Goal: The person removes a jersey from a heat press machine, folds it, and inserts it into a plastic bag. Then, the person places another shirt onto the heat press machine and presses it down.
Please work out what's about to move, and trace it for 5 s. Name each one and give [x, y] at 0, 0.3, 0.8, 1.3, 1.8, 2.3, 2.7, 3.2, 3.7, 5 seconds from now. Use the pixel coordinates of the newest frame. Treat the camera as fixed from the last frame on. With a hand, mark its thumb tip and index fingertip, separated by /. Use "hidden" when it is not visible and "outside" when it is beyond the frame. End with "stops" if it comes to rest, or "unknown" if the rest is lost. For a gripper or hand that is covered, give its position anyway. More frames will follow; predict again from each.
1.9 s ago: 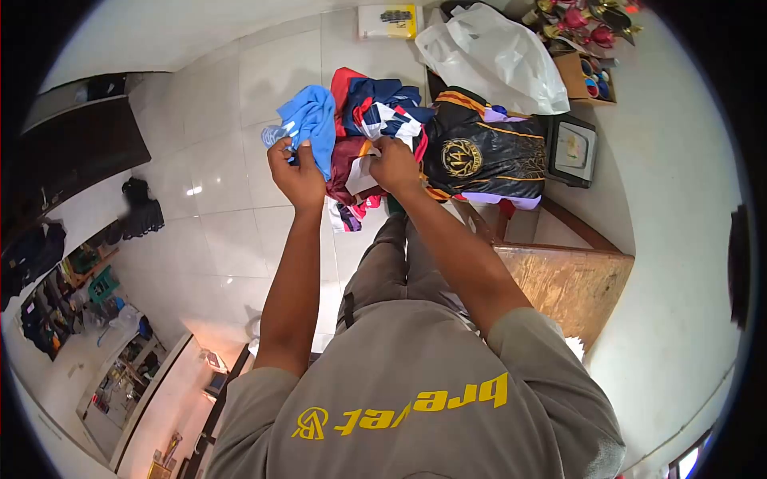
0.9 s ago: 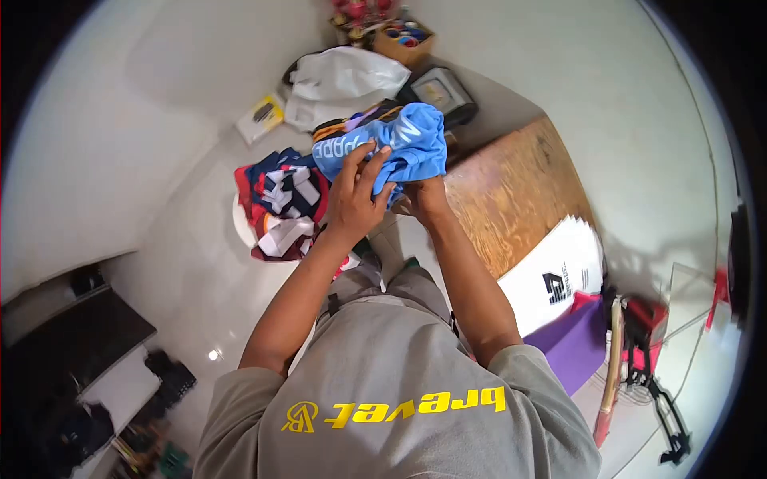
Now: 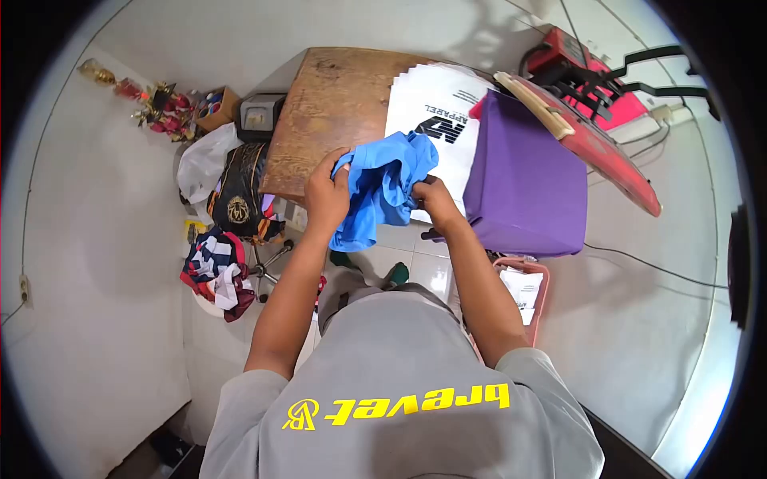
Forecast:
blue N7 Apparel t-shirt: [383, 182] [399, 192] [392, 197] [415, 192] [473, 282] [537, 343] [562, 334] [583, 306] [588, 284] [572, 223]
left hand: [345, 166]/[346, 151] [376, 154]/[381, 141] [377, 164]/[381, 147] [399, 173]/[406, 153] [471, 232]/[495, 239] [514, 286]/[523, 261] [533, 302]/[532, 276] [550, 275]/[547, 249] [554, 233]/[554, 219] [522, 126]/[493, 115]
right hand: [410, 186]/[404, 187] [412, 194]/[437, 154] [408, 175]/[415, 158] [402, 221]/[407, 212] [513, 278]/[518, 266] [601, 333]/[600, 320] [603, 328]/[612, 313] [611, 306]/[618, 300] [627, 276]/[625, 271] [633, 209]/[631, 211]

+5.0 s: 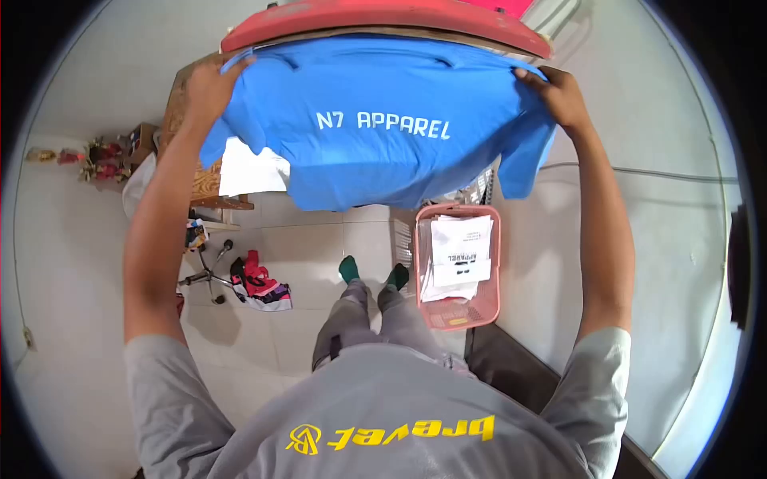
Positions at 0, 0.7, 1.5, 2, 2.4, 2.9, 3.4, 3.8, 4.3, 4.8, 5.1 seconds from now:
blue N7 Apparel t-shirt: [381, 126] [380, 116] [382, 117] [387, 109] [383, 123] stops
red heat press lid with black handle: [383, 17] [383, 17] [383, 17] [383, 17] [383, 17] [383, 17] [383, 17] [386, 21] [389, 28] [392, 70] [393, 99]
left hand: [254, 56]/[237, 65] [277, 41]/[287, 43] [291, 29]/[281, 33] [336, 121]/[332, 95] [364, 153]/[357, 123] [379, 176]/[367, 134] unknown
right hand: [519, 73]/[532, 84] [489, 55]/[490, 62] [469, 31]/[477, 37] [442, 114]/[453, 94] [425, 145]/[438, 118] [399, 173]/[405, 136] unknown

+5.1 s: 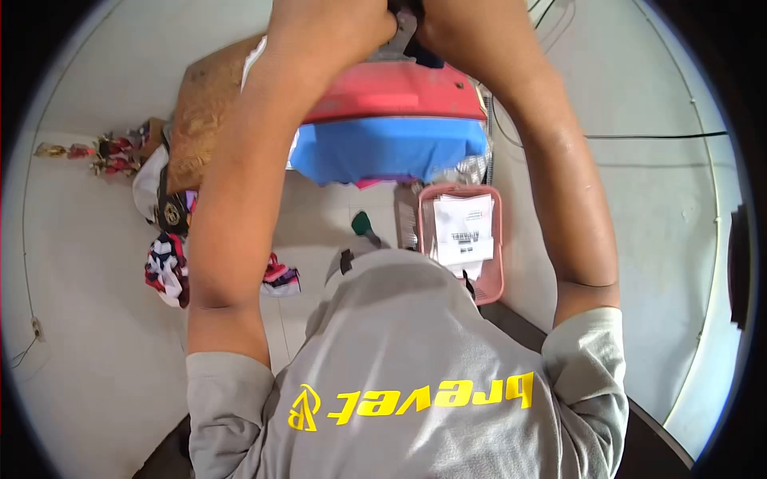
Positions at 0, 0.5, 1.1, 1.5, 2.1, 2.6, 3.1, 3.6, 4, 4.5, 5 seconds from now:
red heat press lid with black handle: [393, 87] [385, 77] [386, 84] [386, 78] [386, 78] [385, 78] [385, 73] [386, 71] [389, 71] [391, 90] [385, 38]
left hand: outside [386, 117]/[389, 112] [385, 137]/[392, 104] [339, 114]/[358, 107] [375, 55]/[356, 55] [391, 149]/[387, 94] [379, 134]/[391, 97] [374, 134]/[381, 111] [372, 115]/[384, 84] [356, 21]/outside unknown
right hand: [429, 1]/outside [414, 122]/[395, 96] [409, 138]/[405, 100] [454, 128]/[434, 114] [407, 55]/[411, 55] [398, 123]/[415, 89] [412, 128]/[397, 96] [413, 132]/[395, 106] [417, 115]/[397, 84] [435, 26]/outside unknown

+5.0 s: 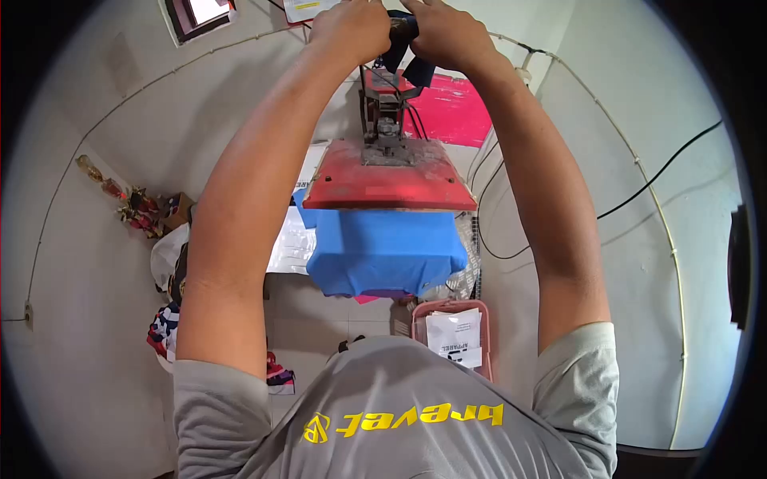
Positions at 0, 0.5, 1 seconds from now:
red heat press lid with black handle: [388, 175] [385, 146] [382, 137]
left hand: [372, 38]/[367, 20] outside outside
right hand: [413, 34]/outside outside outside

